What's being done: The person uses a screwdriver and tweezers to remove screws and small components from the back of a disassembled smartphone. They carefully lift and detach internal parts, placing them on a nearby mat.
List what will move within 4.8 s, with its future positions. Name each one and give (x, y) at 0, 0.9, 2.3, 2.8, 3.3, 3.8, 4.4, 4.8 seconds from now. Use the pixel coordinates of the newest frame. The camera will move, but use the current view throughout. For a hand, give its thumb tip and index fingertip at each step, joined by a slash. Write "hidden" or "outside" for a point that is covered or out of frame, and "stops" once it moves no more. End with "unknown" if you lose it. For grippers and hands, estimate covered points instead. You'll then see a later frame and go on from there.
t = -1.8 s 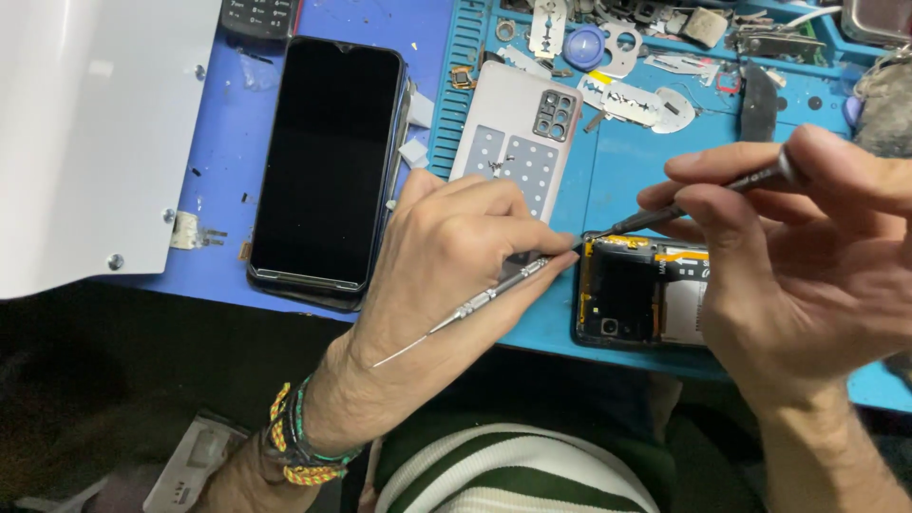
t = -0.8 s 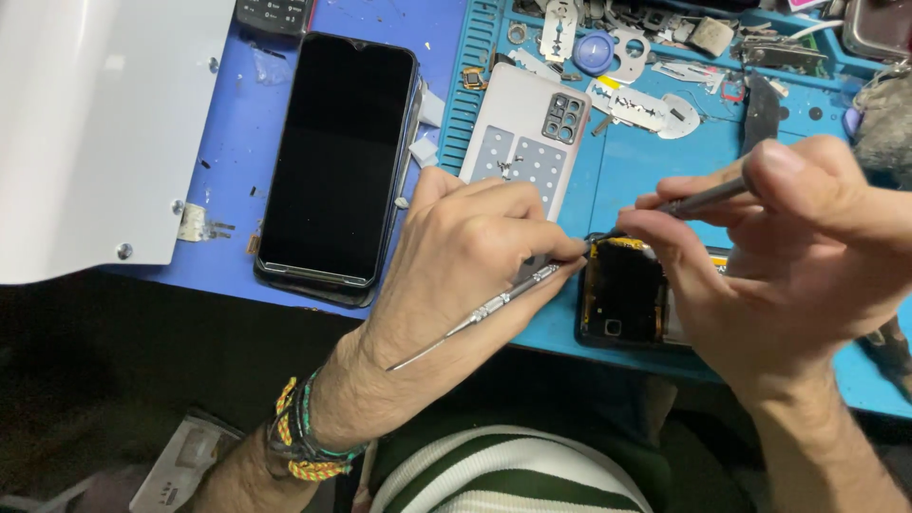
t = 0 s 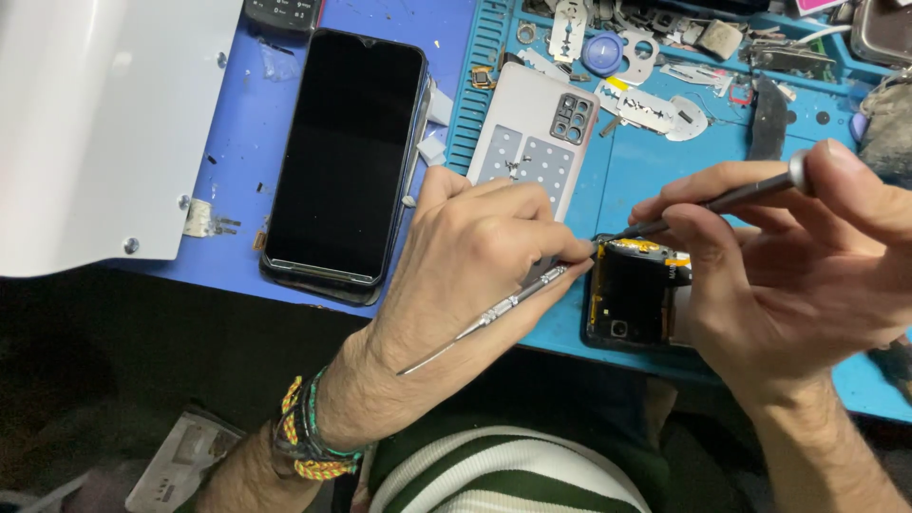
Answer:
gray precision screwdriver: (705, 207) (705, 213) (672, 214) (660, 208) (682, 219) (685, 213) (682, 217) (683, 222)
right hand: (686, 199)/(826, 157) (691, 198)/(834, 167) (622, 246)/(767, 166) (644, 217)/(767, 172) (658, 207)/(773, 156) (689, 209)/(792, 177) (688, 184)/(770, 150) (702, 207)/(799, 170)

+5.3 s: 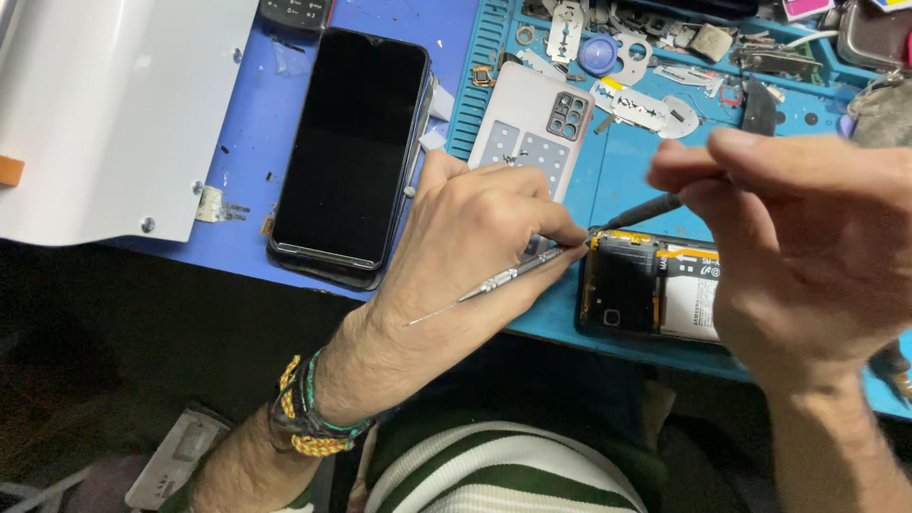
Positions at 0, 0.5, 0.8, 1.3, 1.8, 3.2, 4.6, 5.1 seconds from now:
gray precision screwdriver: (677, 200) (700, 194) (698, 196) (691, 210) (698, 203) (687, 216) (699, 243) (699, 243)
silver double-ended metal spudger: (500, 279) (497, 282) (498, 284) (500, 289) (500, 289) (498, 293) (527, 369) (546, 367)
left hand: (573, 259)/(573, 259) (574, 255)/(567, 260) (578, 256)/(569, 258) (571, 259)/(568, 260) (574, 258)/(565, 261) (573, 261)/(560, 264) (594, 299)/(608, 288) (608, 299)/(622, 293)
right hand: (690, 178)/(754, 136) (711, 160)/(801, 106) (705, 168)/(804, 114) (711, 194)/(804, 163) (730, 183)/(817, 134) (689, 201)/(797, 193) outside outside

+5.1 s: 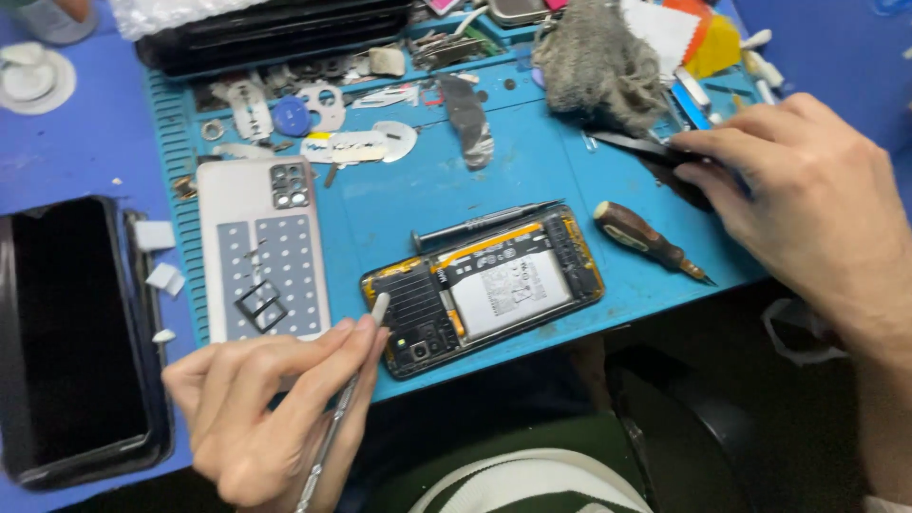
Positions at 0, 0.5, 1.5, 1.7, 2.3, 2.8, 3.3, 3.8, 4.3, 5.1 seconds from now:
silver double-ended metal spudger: (326, 442) (300, 480) (277, 488) (280, 487) (291, 484) (286, 485) (291, 487) stops
black tweezers: (658, 152) (682, 128) (424, 227) (419, 227) (416, 224) (424, 243) (414, 215) (417, 224) (413, 226) (436, 245)
left hand: (374, 335)/(366, 331) (352, 342)/(342, 343) (310, 346)/(306, 359) (313, 350)/(312, 353) (315, 351)/(314, 356) (310, 353)/(308, 364) stops
right hand: (700, 170)/(692, 140) (653, 130)/(643, 146) (408, 256)/(412, 220) (403, 255)/(412, 216) (404, 252)/(408, 216) (406, 264)/(413, 229) (398, 239)/(410, 208) (409, 242)/(409, 212) (397, 255)/(401, 228) (402, 255)/(420, 245)

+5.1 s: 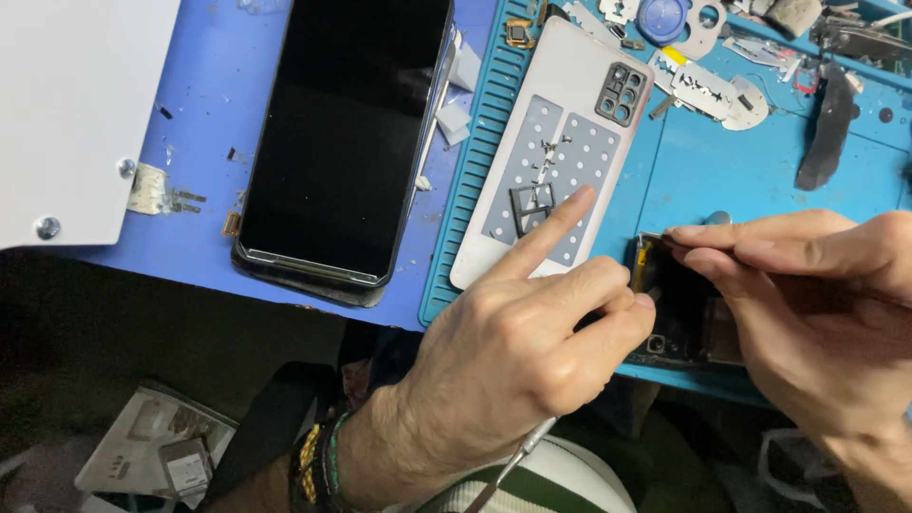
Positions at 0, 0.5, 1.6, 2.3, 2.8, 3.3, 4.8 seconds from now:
silver double-ended metal spudger: (539, 433) (536, 432) (536, 431) (538, 433) (537, 432) (537, 431) (559, 373)
black tweezers: (805, 275) (817, 249) (798, 285) (799, 256) (779, 301) (763, 413) (811, 210)
left hand: (628, 305)/(622, 323) (628, 307)/(624, 320) (624, 304)/(619, 323) (626, 306)/(619, 326) (627, 303)/(622, 316) (621, 306)/(619, 322) (647, 313)/(672, 309)
right hand: (704, 247)/(754, 255) (741, 241)/(762, 228) (703, 254)/(774, 242) (714, 254)/(788, 227) (700, 265)/(754, 274) (673, 325)/(690, 307) (725, 235)/(779, 196)

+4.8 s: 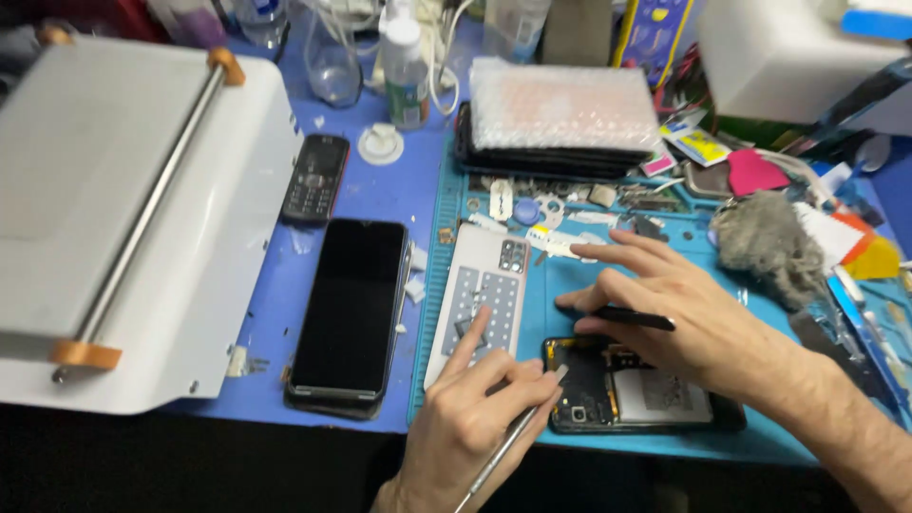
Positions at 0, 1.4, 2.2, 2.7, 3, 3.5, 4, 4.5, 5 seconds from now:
gray precision screwdriver: (559, 336) (559, 336) (637, 296) (604, 304) (606, 309) (611, 315) (596, 314) (596, 317) (589, 318)
silver double-ended metal spudger: (499, 453) (491, 451) (482, 452) (478, 454) (477, 451) (482, 458) (480, 459) (481, 456) (474, 439)
left hand: (545, 399)/(552, 390) (545, 391)/(555, 378) (531, 380)/(537, 358) (530, 376)/(536, 357) (531, 374)/(534, 356) (535, 383)/(542, 367) (539, 383)/(545, 378) (529, 383)/(538, 358) (531, 386)/(527, 378)
right hand: (586, 341)/(601, 311) (703, 341)/(685, 299) (613, 299)/(682, 251) (591, 306)/(647, 261) (590, 315)/(645, 274) (597, 320)/(626, 279) (578, 302)/(639, 275) (581, 313)/(642, 281) (609, 306)/(631, 280)

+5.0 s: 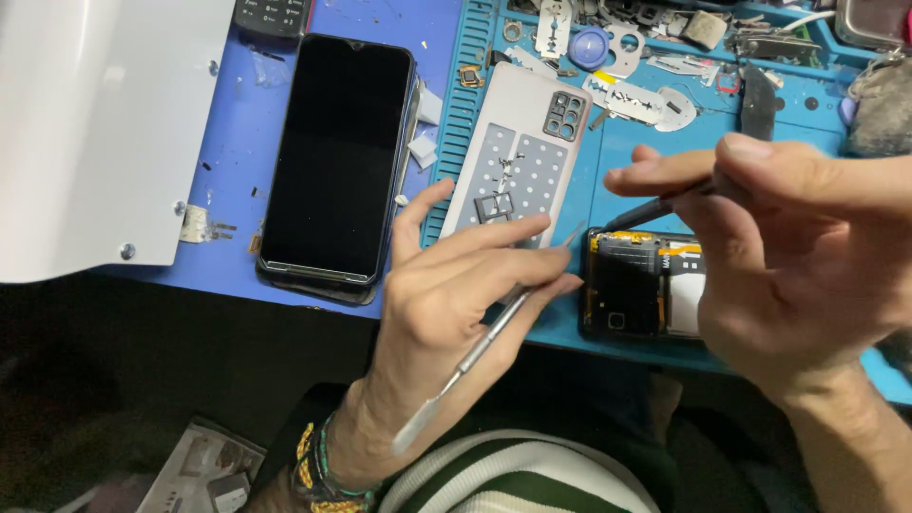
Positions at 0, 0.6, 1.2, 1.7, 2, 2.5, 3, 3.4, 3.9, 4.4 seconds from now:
gray precision screwdriver: (670, 202) (668, 213) (673, 201) (660, 215) (691, 195) (734, 182) (726, 195) (720, 198) (759, 172) (784, 199)
silver double-ended metal spudger: (482, 345) (470, 303) (482, 296) (486, 294) (495, 290) (496, 276) (494, 278) (491, 282) (487, 283) (486, 287)
left hand: (563, 286)/(561, 277) (575, 281)/(567, 267) (576, 275)/(568, 269) (577, 270)/(570, 265) (578, 279)/(570, 269) (581, 268)/(577, 254) (586, 269)/(579, 257) (584, 270)/(578, 262) (587, 263)/(580, 262) (580, 261)/(574, 257)
right hand: (697, 187)/(768, 142) (685, 186)/(748, 162) (699, 190)/(740, 136) (668, 201)/(716, 170) (672, 216)/(695, 149) (717, 185)/(743, 96) (721, 195)/(758, 116) (688, 195)/(735, 105) (725, 191)/(843, 76) (792, 194)/(801, 147)

